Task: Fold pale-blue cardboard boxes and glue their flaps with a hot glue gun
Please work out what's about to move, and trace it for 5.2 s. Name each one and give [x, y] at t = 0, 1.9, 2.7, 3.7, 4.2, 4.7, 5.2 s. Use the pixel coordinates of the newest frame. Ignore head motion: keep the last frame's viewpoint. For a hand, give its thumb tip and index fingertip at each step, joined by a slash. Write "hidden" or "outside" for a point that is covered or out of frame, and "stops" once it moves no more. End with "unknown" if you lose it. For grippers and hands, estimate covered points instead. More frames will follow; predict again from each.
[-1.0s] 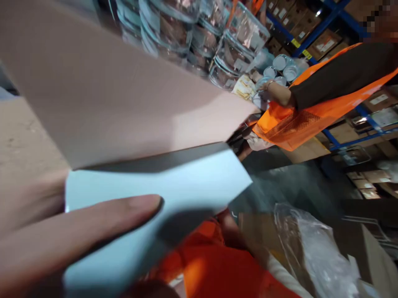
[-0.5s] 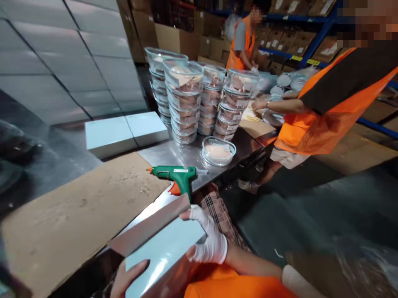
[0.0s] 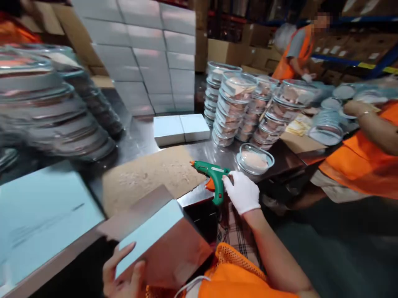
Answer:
pale-blue cardboard box: [163, 242] [185, 222] [192, 230] [177, 210] [187, 230] [184, 218] [197, 221]
green hot glue gun: [214, 175] [227, 190] [211, 169] stops
oval lidded glass container: [255, 160] [255, 160] [255, 160] [255, 160] [252, 158] [232, 180] [193, 222]
left hand: [141, 254]/[129, 252] [176, 224]/[171, 215] [175, 232]/[170, 219] unknown
right hand: [224, 177]/[228, 179] [221, 201]/[222, 205] [195, 195]/[195, 190] [222, 231]/[220, 230] [252, 172]/[255, 157] unknown

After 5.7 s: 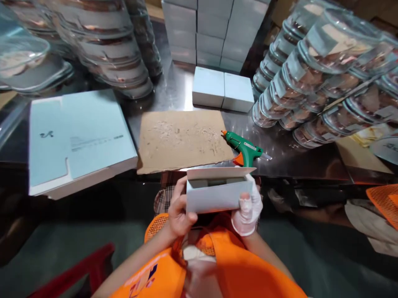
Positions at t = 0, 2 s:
pale-blue cardboard box: [218, 193] [200, 187]
green hot glue gun: [244, 148] [264, 164]
left hand: [196, 218]/[197, 195] [190, 186]/[187, 179]
right hand: [232, 192]/[234, 175] [248, 168]/[244, 170]

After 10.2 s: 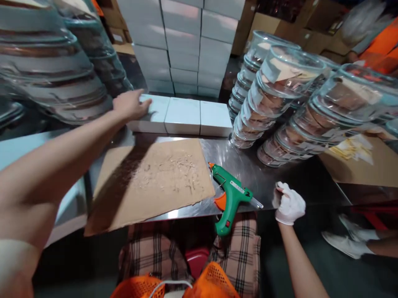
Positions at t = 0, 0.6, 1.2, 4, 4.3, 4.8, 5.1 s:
pale-blue cardboard box: [149, 113] [157, 122] [157, 122] hidden hidden hidden hidden
left hand: [158, 99]/[150, 90] [201, 129]/[202, 113] [294, 270]/[300, 235] unknown
right hand: [286, 193]/[278, 188] [285, 194]/[277, 187] [284, 231]/[282, 209] outside outside outside outside

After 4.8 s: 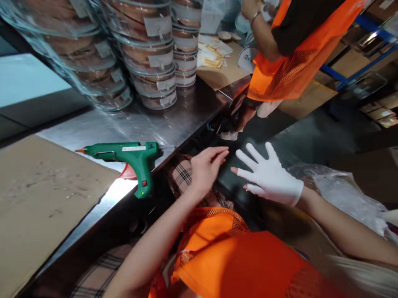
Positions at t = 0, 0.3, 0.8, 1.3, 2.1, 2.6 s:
left hand: [228, 152]/[230, 150] [199, 133]/[198, 130] [258, 175]/[252, 175] [178, 122]/[177, 129] [234, 143]/[235, 142] [243, 136]/[236, 137]
right hand: [243, 186]/[231, 169] [250, 187]/[238, 172] [243, 189]/[232, 174] [249, 188]/[237, 177] [241, 193]/[234, 185] [260, 174]/[254, 170]

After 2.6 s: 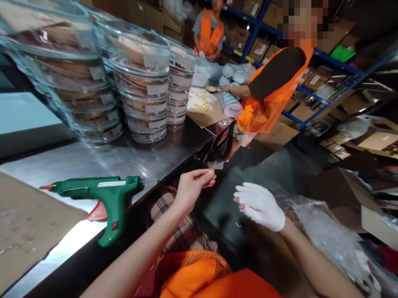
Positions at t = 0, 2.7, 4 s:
left hand: [220, 171]/[215, 171] [199, 205]/[198, 218] [205, 199]/[212, 193]

